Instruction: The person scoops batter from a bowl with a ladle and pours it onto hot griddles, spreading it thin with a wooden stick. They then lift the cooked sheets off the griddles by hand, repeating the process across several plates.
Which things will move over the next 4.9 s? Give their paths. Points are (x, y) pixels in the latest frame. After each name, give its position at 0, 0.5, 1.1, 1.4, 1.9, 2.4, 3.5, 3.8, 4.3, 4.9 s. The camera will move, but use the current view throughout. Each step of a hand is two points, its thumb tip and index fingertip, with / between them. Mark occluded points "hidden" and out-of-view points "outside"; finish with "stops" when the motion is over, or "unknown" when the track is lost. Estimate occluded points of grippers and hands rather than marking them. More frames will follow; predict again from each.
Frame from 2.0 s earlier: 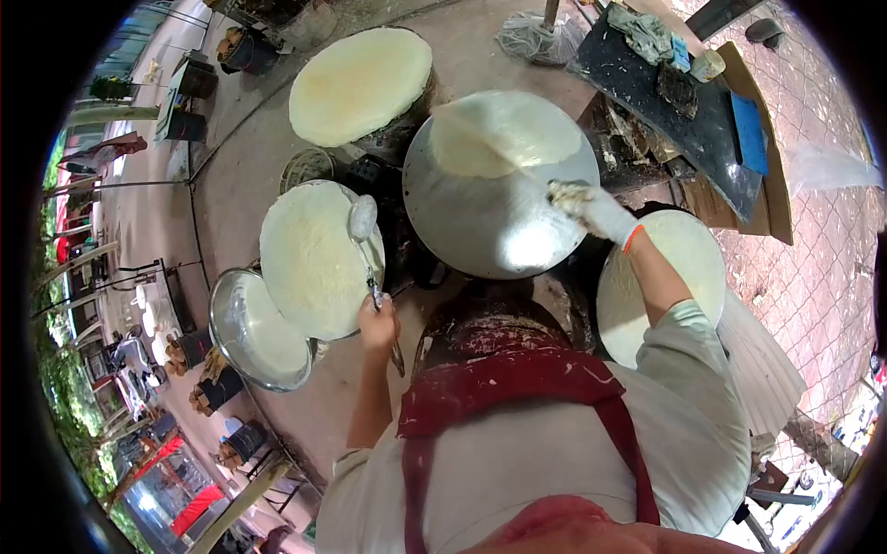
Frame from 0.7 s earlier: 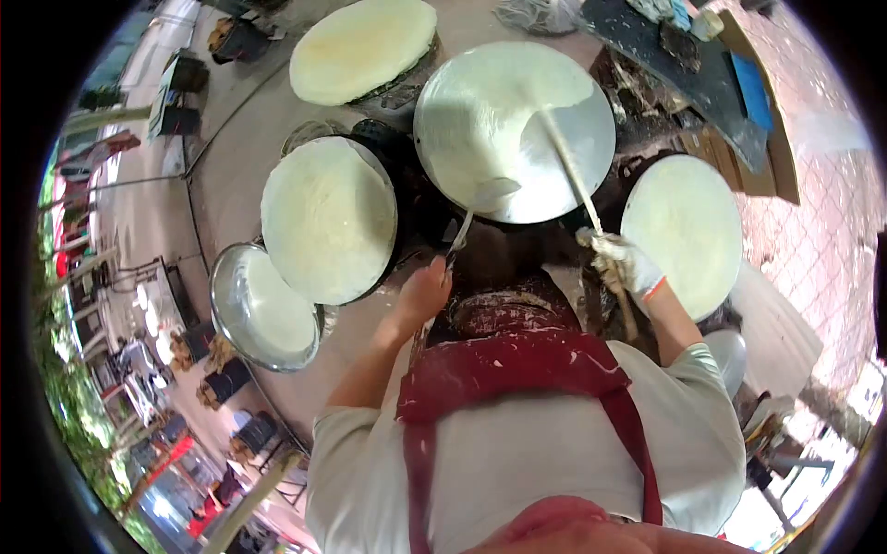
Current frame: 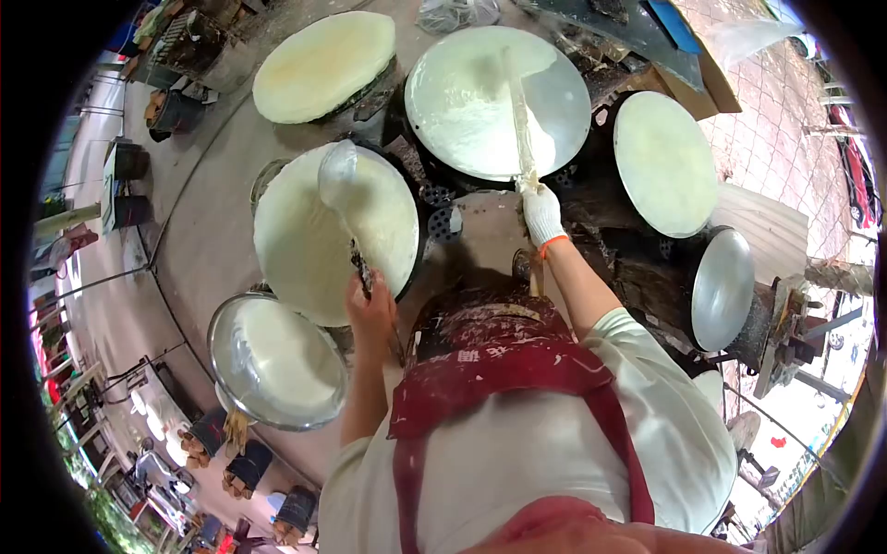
metal ladle: (356, 253) (440, 239) (479, 224) (486, 221) (521, 179) (526, 83) (749, 256) (769, 339) (766, 295) (741, 242)
wooden spreading stick: (527, 159) (557, 156) (582, 148) (565, 62) (601, 150) (600, 159) (694, 332) (723, 384) (714, 349) (731, 343)
left hand: (378, 274)/(384, 275) (462, 256)/(468, 260) (498, 243)/(504, 246) (511, 244)/(513, 250) (536, 192)/(538, 199) (532, 93)/(530, 101) (742, 251)/(741, 269) (768, 341)/(763, 344) (766, 303)/(764, 297) (734, 256)/(730, 258)
right hand: (520, 179)/(522, 193) (565, 172)/(569, 179) (599, 170)/(607, 152) (575, 71)/(585, 58) (613, 174)/(603, 167) (606, 194)/(604, 183) (677, 356)/(679, 346) (709, 398)/(705, 392) (707, 355)/(704, 351) (724, 355)/(722, 351)

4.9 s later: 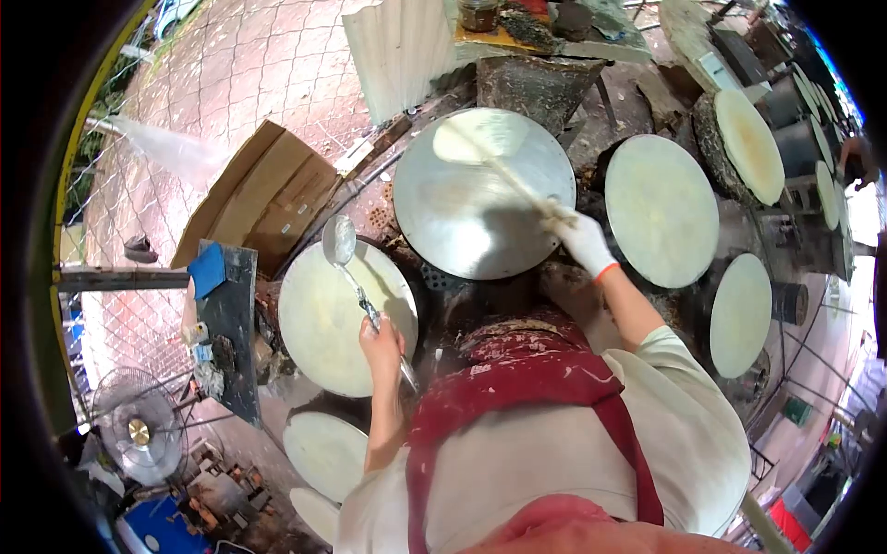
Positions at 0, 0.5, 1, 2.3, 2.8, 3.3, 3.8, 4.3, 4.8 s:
metal ladle: (364, 301) (393, 315) (418, 327) (482, 330) (369, 383) (397, 401) (471, 382) (478, 364) (483, 358)
wooden spreading stick: (534, 198) (547, 165) (523, 173) (574, 233) (474, 266) (533, 252) (568, 208) (546, 154) (590, 183)
left hand: (385, 311)/(389, 320) (412, 318)/(416, 331) (438, 329)/(444, 334) (486, 354)/(477, 351) (387, 391)/(390, 393) (418, 406)/(422, 410) (491, 386)/(495, 390) (504, 375)/(508, 380) (505, 364)/(510, 374)
right hand: (549, 225)/(548, 209) (563, 186)/(556, 178) (552, 180)/(542, 179) (595, 252)/(579, 245) (473, 284)/(477, 289) (536, 274)/(547, 277) (579, 227)/(585, 228) (566, 170)/(572, 152) (600, 213)/(596, 197)

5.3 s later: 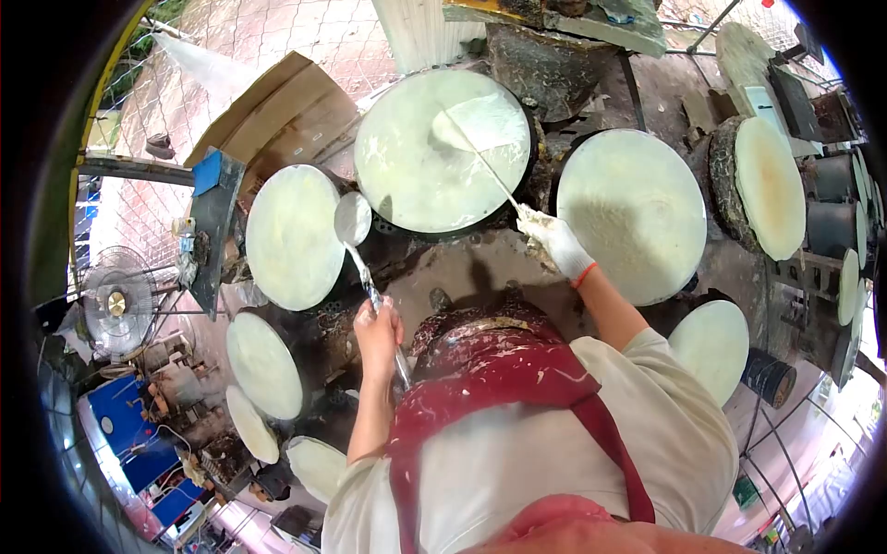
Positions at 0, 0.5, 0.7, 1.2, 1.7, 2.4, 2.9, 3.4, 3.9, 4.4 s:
metal ladle: (369, 284) (406, 166) (415, 196) (378, 238) (298, 386) (387, 549) (401, 551) (382, 542) (388, 544) (423, 514)
wooden spreading stick: (509, 197) (532, 218) (476, 236) (493, 211) (414, 293) (299, 428) (272, 470) (268, 461) (266, 453) (324, 485)
thin round cooked sheet: (316, 467) (316, 467) (316, 467) (316, 467) (316, 467) (316, 467) (320, 471) (228, 464) (247, 415) (247, 415)
left hand: (389, 298)/(392, 304) (417, 173)/(417, 180) (426, 201)/(425, 205) (370, 248)/(377, 248) (307, 392)/(317, 393) (393, 551)/(392, 547) (407, 553)/(404, 553) (389, 544)/(385, 543) (394, 547)/(392, 547) (428, 516)/(432, 516)
right hand: (524, 219)/(521, 207) (534, 246)/(542, 229) (478, 262)/(480, 250) (506, 242)/(505, 228) (456, 313)/(454, 288) (310, 427)/(295, 418) (282, 468)/(276, 462) (216, 491)/(214, 492) (260, 443)/(255, 445) (332, 487)/(319, 478)

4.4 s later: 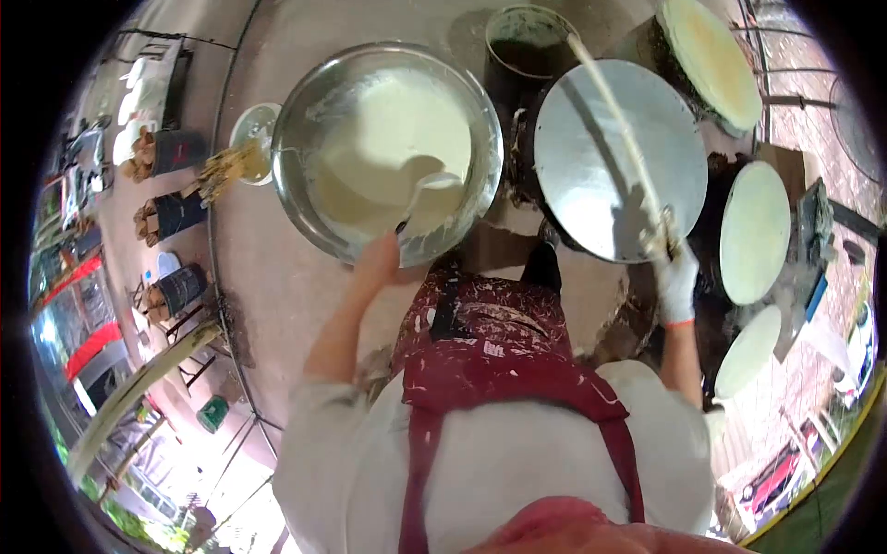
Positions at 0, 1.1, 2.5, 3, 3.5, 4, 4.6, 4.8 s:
metal ladle: (403, 224) (392, 384) (679, 183) (585, 151) (482, 189) (484, 233) (481, 223) (521, 178)
wooden spreading stick: (640, 173) (490, 367) (694, 234) (674, 216) (657, 199) (685, 196) (677, 175) (682, 199)
left hand: (401, 240)/(394, 243) (385, 381)/(400, 388) (683, 198)/(673, 197) (590, 176)/(583, 190) (497, 208)/(499, 214) (503, 248)/(504, 256) (495, 234)/(495, 248) (530, 194)/(517, 192)
right hand: (650, 237)/(670, 213) (516, 418)/(515, 401) (682, 273)/(689, 263) (668, 248)/(661, 241) (660, 239)/(656, 231) (703, 233)/(698, 217) (700, 212)/(689, 196) (714, 232)/(703, 212)

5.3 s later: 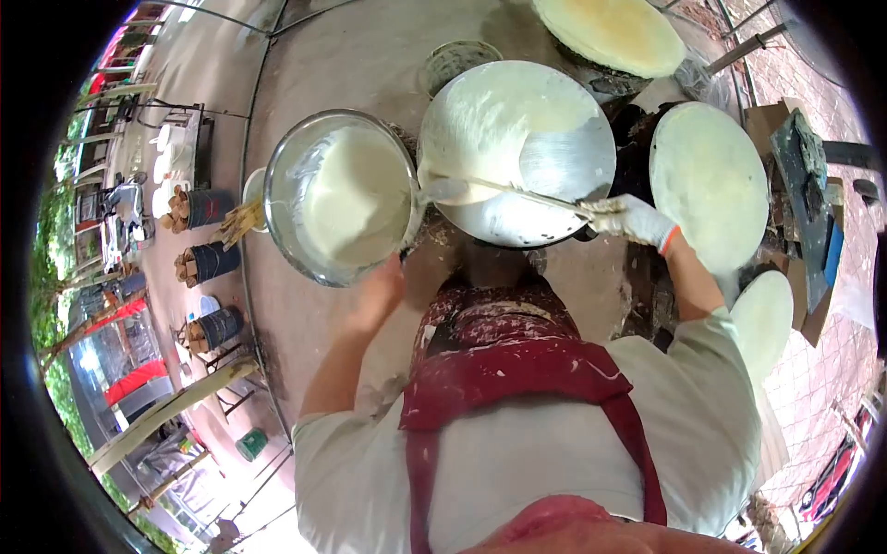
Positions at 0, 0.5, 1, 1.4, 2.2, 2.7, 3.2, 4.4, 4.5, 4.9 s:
metal ladle: (410, 238) (313, 232) (290, 285) (331, 293) (372, 306) (372, 307) (414, 273) (460, 209) (468, 202) (424, 160)
wooden spreading stick: (552, 202) (422, 205) (471, 238) (526, 231) (594, 186) (599, 137) (589, 234) (560, 252) (511, 257) (502, 240)
left hand: (399, 266)/(393, 264) (323, 257)/(326, 260) (303, 298)/(304, 306) (344, 305)/(344, 312) (388, 320)/(386, 324) (382, 315)/(387, 317) (425, 283)/(424, 293) (468, 204)/(470, 215) (476, 199)/(481, 205) (408, 175)/(422, 169)
right hand: (595, 228)/(584, 212) (419, 226)/(416, 231) (463, 246)/(458, 256) (525, 251)/(527, 254) (602, 223)/(608, 232) (609, 156)/(627, 142) (586, 265)/(587, 251) (545, 291)/(557, 279) (503, 284)/(510, 270) (498, 283)/(522, 269)

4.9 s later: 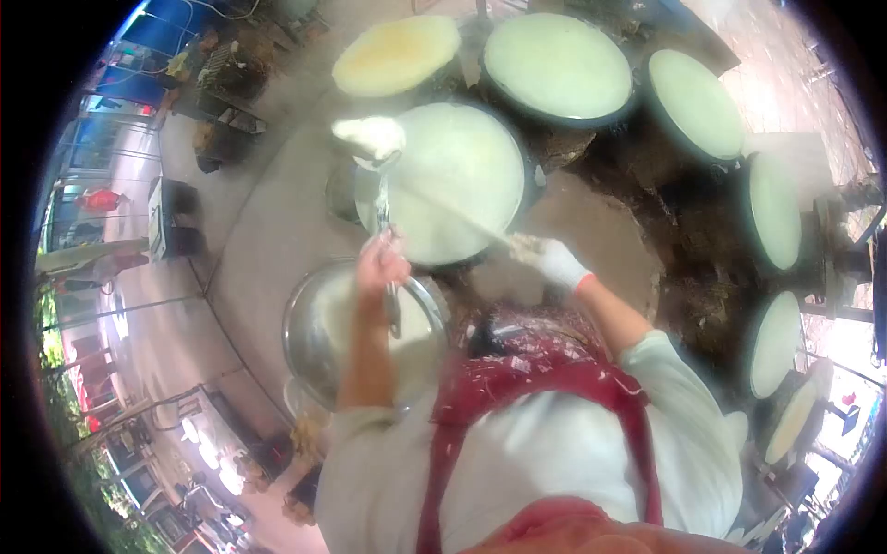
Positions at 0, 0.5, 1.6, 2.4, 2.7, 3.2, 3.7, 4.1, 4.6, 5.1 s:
metal ladle: (384, 222) (628, 241) (809, 388) (828, 357) (829, 364) (811, 424) (728, 505) (742, 485) (753, 442) (768, 443)
wooden spreading stick: (488, 233) (693, 337) (765, 478) (816, 483) (780, 488) (769, 485) (681, 528) (687, 510) (700, 505) (694, 515)
thin round cooked sheet: hidden (736, 486) (774, 490) (825, 435) (796, 434) (786, 435) stops
left hand: (384, 240)/(388, 229) (617, 255)/(617, 266) (810, 383)/(805, 392) (829, 357)/(823, 360) (829, 367)/(823, 368) (811, 427)/(805, 428) (723, 510)/(719, 506) (735, 486)/(741, 480) (748, 443)/(747, 441) (758, 452)/(755, 451)
right hand: (515, 258)/(521, 238) (678, 369)/(687, 360) (748, 507)/(757, 502) (821, 470)/(816, 474) (782, 465)/(778, 470) (771, 476)/(765, 481) (673, 527)/(670, 529) (676, 510)/(674, 511) (690, 510)/(688, 509) (684, 520)/(684, 516)

